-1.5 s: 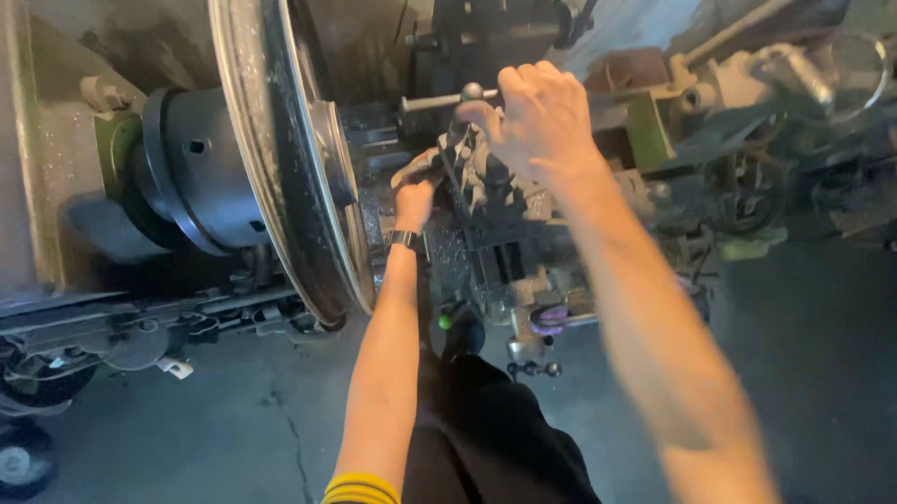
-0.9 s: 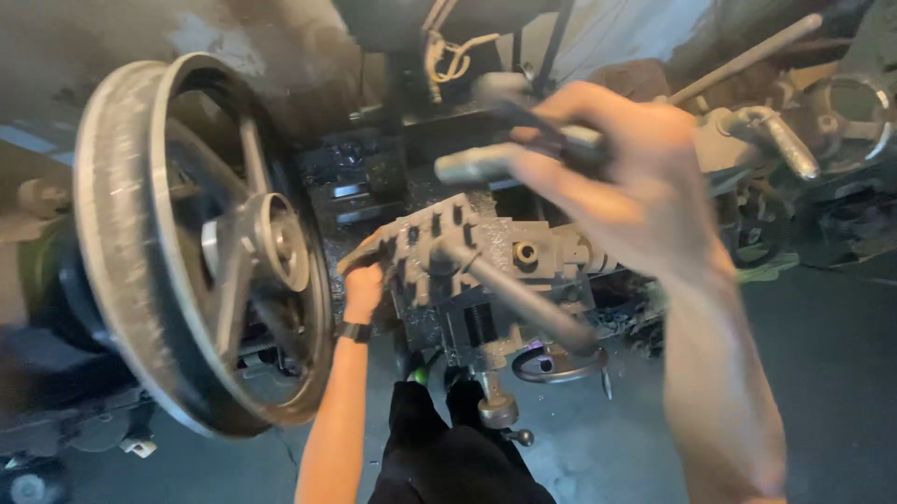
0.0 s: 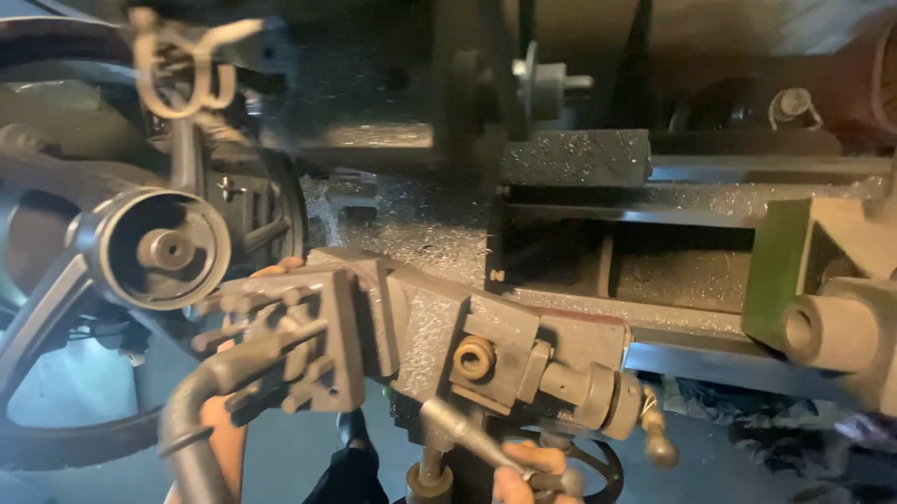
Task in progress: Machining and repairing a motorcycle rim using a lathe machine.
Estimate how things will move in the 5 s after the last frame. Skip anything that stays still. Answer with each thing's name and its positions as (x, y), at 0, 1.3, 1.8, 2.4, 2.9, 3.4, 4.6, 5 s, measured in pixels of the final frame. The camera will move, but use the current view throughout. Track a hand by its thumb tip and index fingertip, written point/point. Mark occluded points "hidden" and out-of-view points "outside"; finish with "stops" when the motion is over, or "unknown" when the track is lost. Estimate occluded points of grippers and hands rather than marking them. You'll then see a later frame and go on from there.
steel T-handle socket wrench: (491, 451) (111, 344) (217, 281) (138, 362) (138, 345) (80, 313) (135, 293) (145, 278)
curved metal cutting tool: (210, 301) (280, 260) stops
left hand: (318, 280)/(311, 254) (108, 486)/(91, 475) outside outside outside/(37, 256) (100, 371)/(53, 334) (155, 332)/(116, 310) (174, 313)/(141, 291)
right hand: (509, 473)/(520, 464) (140, 379)/(123, 358) (268, 287)/(242, 269) (206, 359)/(292, 366) (187, 358)/(261, 385) (144, 294)/(88, 262) (156, 261)/(119, 198) (192, 264)/(126, 220)

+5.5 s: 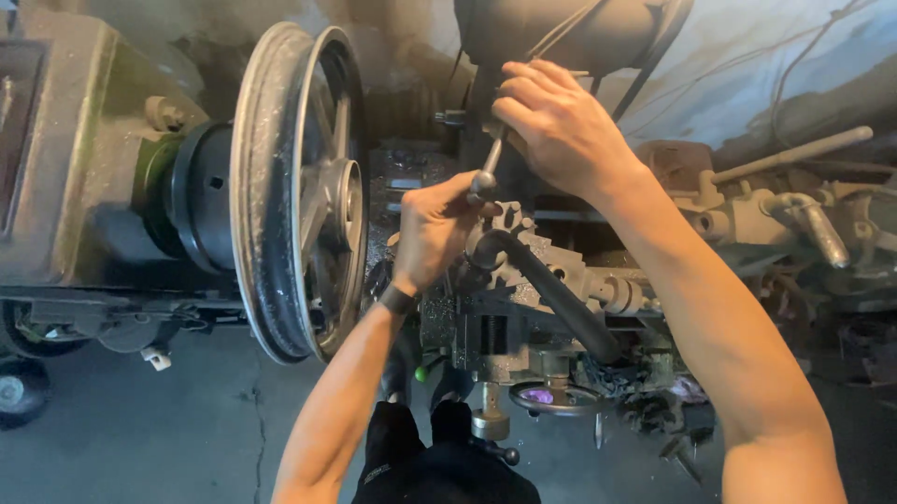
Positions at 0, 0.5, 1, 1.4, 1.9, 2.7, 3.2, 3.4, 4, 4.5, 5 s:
steel T-handle socket wrench: (486, 174) (501, 188) (494, 184) (492, 182) (502, 174) (618, 417) (594, 325) (595, 325) hidden hidden hidden
long steel locking lever: (556, 297) (556, 297) (556, 297) (556, 297) (556, 297) (556, 297) (556, 297) (556, 297) (578, 283) (555, 283) (586, 196)
cross-slide ball crank: (498, 452) (498, 452) (498, 452) (498, 452) (498, 452) (542, 459) (519, 453) (514, 450) (501, 445) stops
left hand: (488, 207)/(493, 176) (494, 214)/(504, 195) (493, 209)/(492, 181) (485, 205)/(493, 183) (501, 205)/(500, 180) (557, 439)/(557, 426) (535, 451)/(531, 437) (521, 444)/(516, 432) (483, 303)/(433, 255) (466, 286)/(443, 249) (465, 293)/(442, 246)
right hand: (496, 128)/(502, 110) (544, 169)/(558, 153) (519, 187)/(547, 142) (518, 175)/(548, 154) (536, 168)/(552, 139) (609, 443)/(610, 427) (577, 347)/(577, 337) (582, 345)/(585, 333) (676, 326)/(684, 301) (653, 341)/(651, 324) (657, 195)/(638, 157)

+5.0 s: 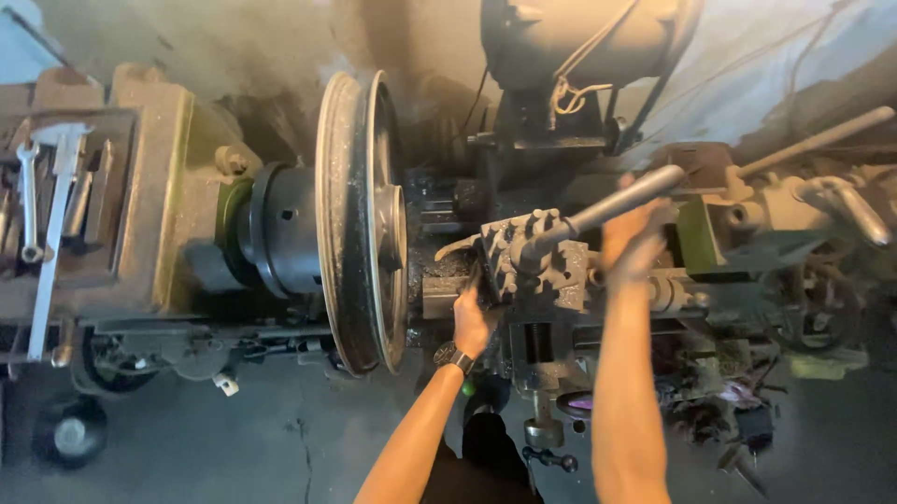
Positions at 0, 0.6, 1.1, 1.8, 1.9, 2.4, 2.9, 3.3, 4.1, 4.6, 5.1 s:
spoked motorcycle rim: (363, 224) (363, 224) (363, 224) (363, 224) (411, 232) (406, 214) (363, 244) stops
long steel locking lever: (614, 204) (630, 205) (596, 275) (627, 293) stops
cross-slide ball crank: (549, 458) (549, 458) (549, 458) (549, 458) (549, 458) (549, 458) (549, 455) (517, 456) (532, 490) (537, 471) (522, 475)
round carriage handwheel: (582, 403) (582, 403) (582, 403) (582, 403) (582, 403) (582, 403) (582, 403) (582, 403) (619, 426) (605, 415) (594, 417)
left hand: (503, 305)/(479, 261) (506, 305)/(486, 261) (498, 316)/(482, 275) (365, 417)/(370, 408) (306, 400)/(314, 400) (240, 357)/(247, 372) (355, 393)/(372, 397) (510, 454)/(500, 441) (564, 484)/(534, 482) (566, 439)/(521, 440) (532, 474)/(523, 480)
right hand: (683, 197)/(660, 165) (693, 215)/(701, 193) (606, 301)/(643, 302) (477, 295)/(510, 278) (428, 215)/(458, 234) (390, 330)/(398, 334) (522, 457)/(519, 449) (677, 447)/(672, 449) (592, 435)/(590, 435) (578, 443)/(567, 449) (638, 431)/(625, 441)

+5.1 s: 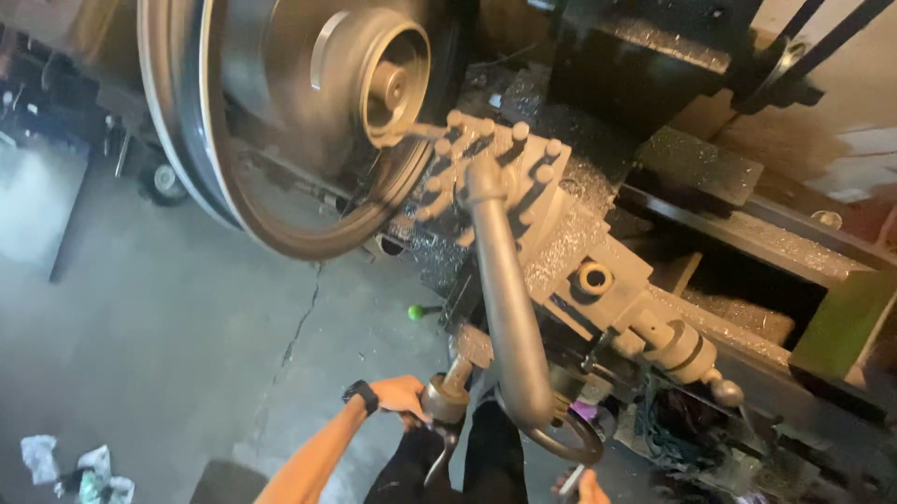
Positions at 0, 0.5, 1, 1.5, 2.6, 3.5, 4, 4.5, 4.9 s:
cross-slide ball crank: (435, 426) (426, 431) (417, 439) (409, 421) (421, 418) (422, 408) (423, 411) (418, 410) (425, 430)
round carriage handwheel: (554, 424) (548, 424) (541, 435) (541, 423) (540, 410) (535, 395) (533, 395) (527, 394) (521, 394)
left hand: (429, 432)/(425, 431) (422, 434)/(406, 436) (401, 448)/(431, 434) (428, 433)/(433, 394) (434, 410)/(439, 403) (444, 403)/(443, 387) (451, 406)/(436, 390) (448, 402)/(424, 373) (484, 464)/(479, 442)
right hand: (591, 466)/(573, 465) (475, 385)/(470, 391) (500, 336)/(506, 346) (569, 455)/(575, 467) (565, 465)/(559, 472) (564, 407)/(596, 413) (564, 408)/(599, 417) (566, 407)/(568, 401) (565, 405)/(559, 403)

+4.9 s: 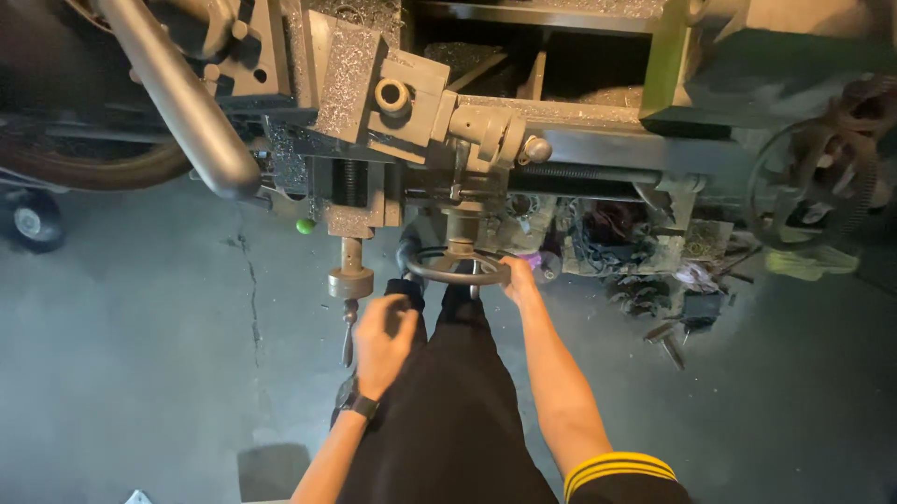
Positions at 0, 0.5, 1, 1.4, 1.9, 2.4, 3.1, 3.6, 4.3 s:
left hand: (410, 311)/(398, 295) (463, 277)/(464, 287) (449, 253)/(456, 258) (434, 248)/(443, 255) (452, 251)/(454, 260) (436, 251)/(439, 258) (437, 249)/(414, 253) (431, 245)/(401, 248) (458, 251)/(462, 261)
right hand: (500, 258)/(494, 259) (489, 277)/(494, 266) (480, 279)/(490, 254) (475, 277)/(494, 261) (453, 277)/(478, 262) (470, 284)/(485, 264) (478, 278)/(491, 248) (469, 276)/(491, 261) (458, 273)/(485, 256)

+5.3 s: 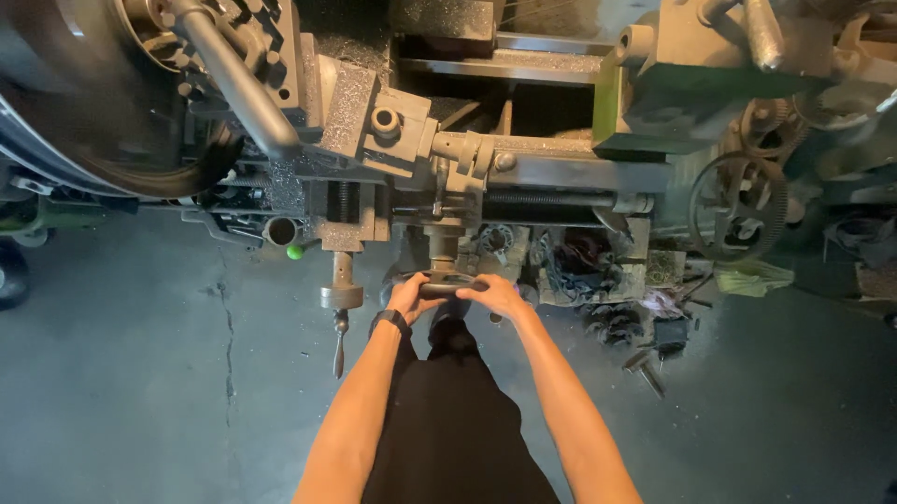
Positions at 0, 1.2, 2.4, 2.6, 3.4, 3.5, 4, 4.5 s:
cross-slide ball crank: (341, 322) (341, 322) (353, 314) (349, 317) (360, 317) (363, 325) (356, 318) (354, 317)
left hand: (424, 275)/(431, 279) (450, 295)/(441, 304) (336, 318)/(375, 321) (321, 312)/(378, 316) (378, 333)/(373, 332) (369, 330)/(363, 329) (350, 302)/(370, 298) (360, 306)/(365, 299)
right hand: (458, 294)/(472, 286) (440, 291)/(464, 289) (443, 291)/(470, 275) (459, 292)/(471, 272) (446, 289)/(471, 272) (444, 293)/(464, 277) (431, 290)/(472, 281) (456, 269)/(495, 274)

